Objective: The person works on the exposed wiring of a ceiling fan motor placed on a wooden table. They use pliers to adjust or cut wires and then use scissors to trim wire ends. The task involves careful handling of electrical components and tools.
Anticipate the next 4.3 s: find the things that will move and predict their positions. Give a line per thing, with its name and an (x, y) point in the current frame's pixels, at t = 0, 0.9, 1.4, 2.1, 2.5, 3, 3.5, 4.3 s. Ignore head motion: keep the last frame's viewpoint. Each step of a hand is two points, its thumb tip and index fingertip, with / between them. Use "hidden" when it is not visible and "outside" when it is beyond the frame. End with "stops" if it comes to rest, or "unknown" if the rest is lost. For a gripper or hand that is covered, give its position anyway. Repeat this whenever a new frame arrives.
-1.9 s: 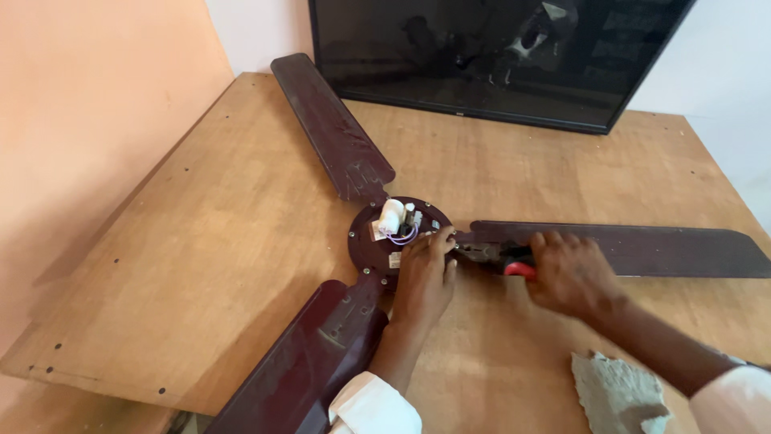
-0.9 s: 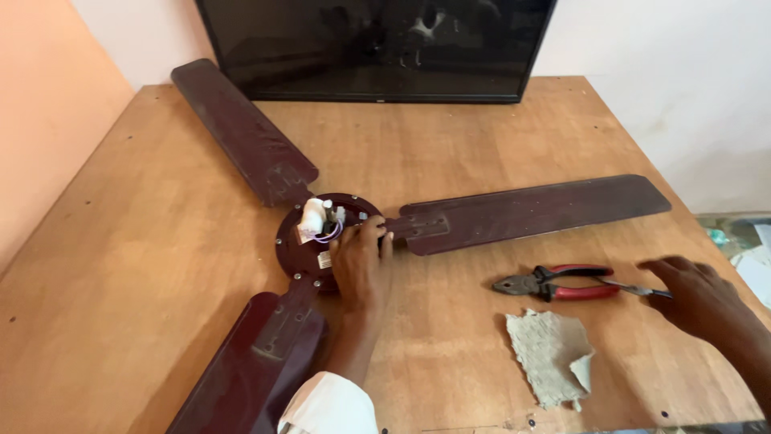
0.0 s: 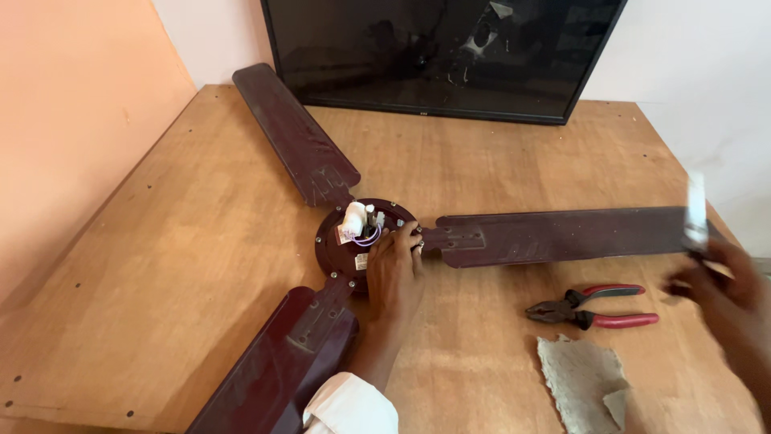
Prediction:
red-handled pliers: (581, 310) (581, 310) (577, 306) (752, 337) (688, 280) stops
black-handled scissors: (696, 236) (617, 244) (674, 315) (719, 272) (756, 237) (457, 182) (436, 200) (433, 195)
left hand: (416, 247)/(414, 224) (417, 249)/(415, 221) (418, 246)/(417, 220) (418, 246)/(416, 222) (420, 247)/(421, 229) (417, 245)/(407, 211) (411, 239)/(422, 216) (423, 229)/(420, 223)
right hand: (690, 262)/(688, 251) (599, 291)/(577, 274) (590, 320)/(601, 297) (761, 337)/outside outside (455, 161)/(451, 135) (446, 185)/(436, 175) (431, 182)/(423, 167)

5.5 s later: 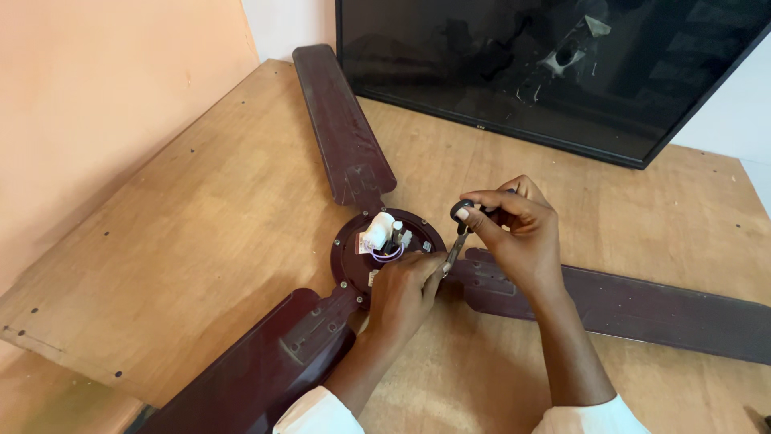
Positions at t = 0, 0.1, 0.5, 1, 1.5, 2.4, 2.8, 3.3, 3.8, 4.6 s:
black-handled scissors: (463, 233) (463, 232) (460, 234) (457, 238) (462, 234) (465, 253) (468, 240) (465, 236) stops
right hand: (461, 212)/(465, 196) (461, 212)/(461, 194) (454, 211)/(461, 195) (454, 219)/(456, 209) (457, 211)/(462, 197) (472, 222)/(461, 205) (473, 227)/(465, 210) (467, 212)/(466, 197) (457, 223)/(456, 193) (455, 224)/(469, 196)

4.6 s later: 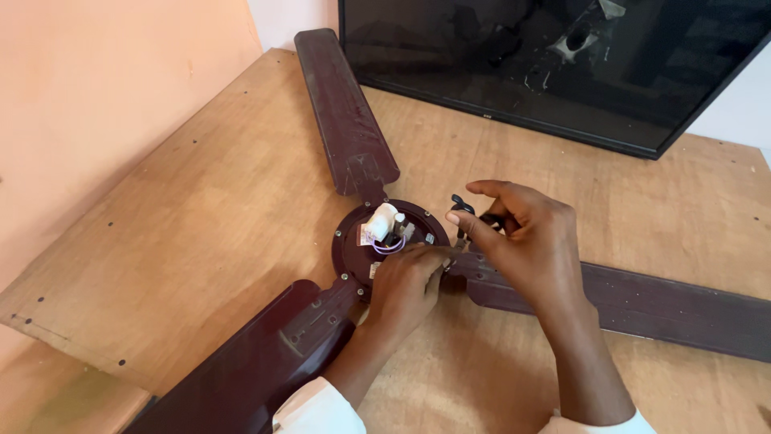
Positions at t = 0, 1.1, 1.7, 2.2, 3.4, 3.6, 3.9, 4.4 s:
right hand: (459, 216)/(474, 186) (454, 215)/(468, 193) (450, 213)/(455, 195) (448, 250)/(466, 211) (462, 203)/(461, 170) (458, 202)/(459, 168) (460, 198)/(463, 163) (467, 207)/(447, 171)

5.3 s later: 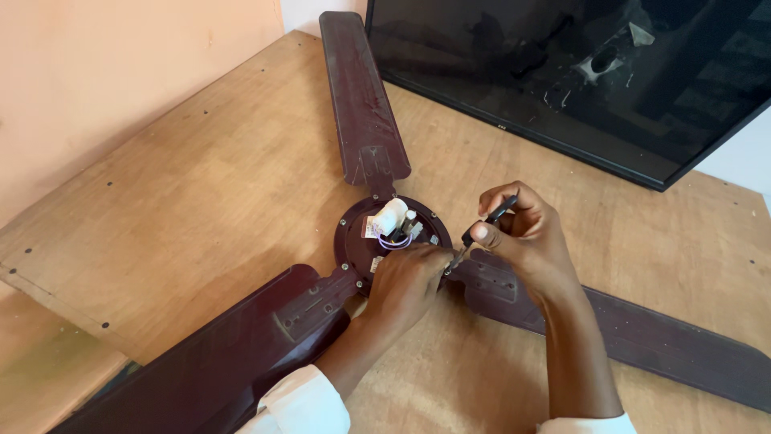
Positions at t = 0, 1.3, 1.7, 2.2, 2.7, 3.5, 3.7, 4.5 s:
right hand: (470, 226)/(490, 210) (478, 211)/(482, 193) (476, 205)/(469, 193) (474, 214)/(482, 197) (464, 218)/(459, 195) (462, 249)/(469, 218) (475, 226)/(494, 208) (473, 241)/(467, 221)

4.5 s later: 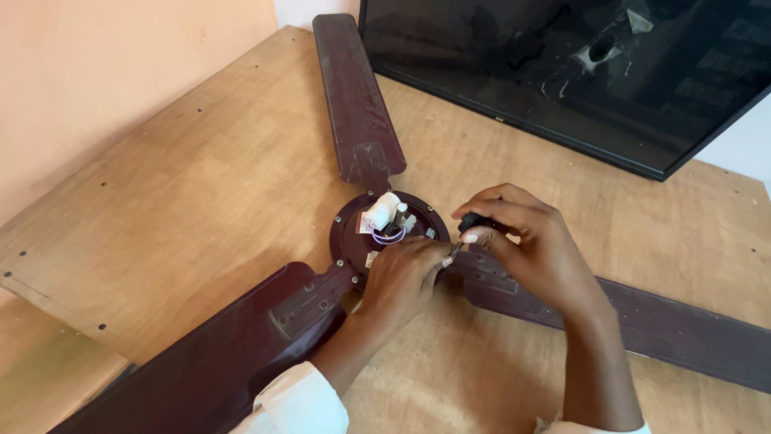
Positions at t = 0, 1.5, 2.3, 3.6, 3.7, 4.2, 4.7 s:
right hand: (468, 236)/(462, 215) (463, 215)/(471, 189) (466, 213)/(445, 184) (457, 222)/(443, 198) (462, 244)/(450, 192) (463, 231)/(466, 211) (472, 217)/(458, 191)

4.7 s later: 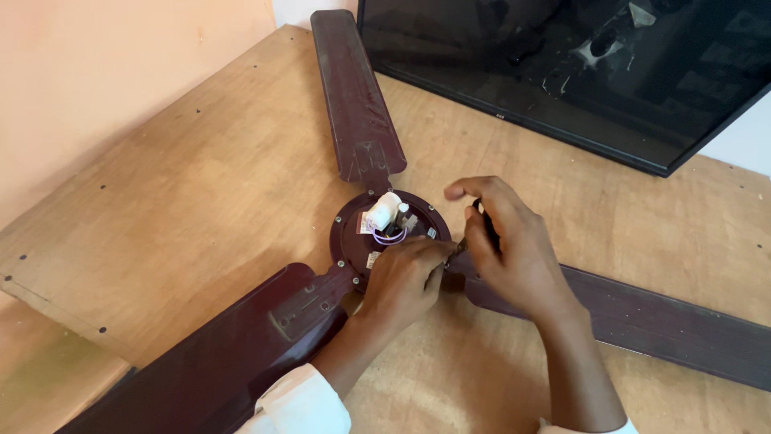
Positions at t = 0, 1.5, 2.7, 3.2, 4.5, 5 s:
black-handled scissors: (472, 233) (449, 232) (481, 223) (481, 219) (465, 221) (464, 219)
left hand: (437, 261)/(451, 250) (435, 257)/(443, 249) (448, 252)/(450, 234) (462, 262)/(462, 242) (449, 256)/(448, 239) (448, 253)/(450, 237)
right hand: (472, 215)/(457, 189) (453, 247)/(462, 239) (475, 202)/(450, 205) (460, 208)/(476, 184) (483, 213)/(477, 191) (475, 210)/(475, 174)

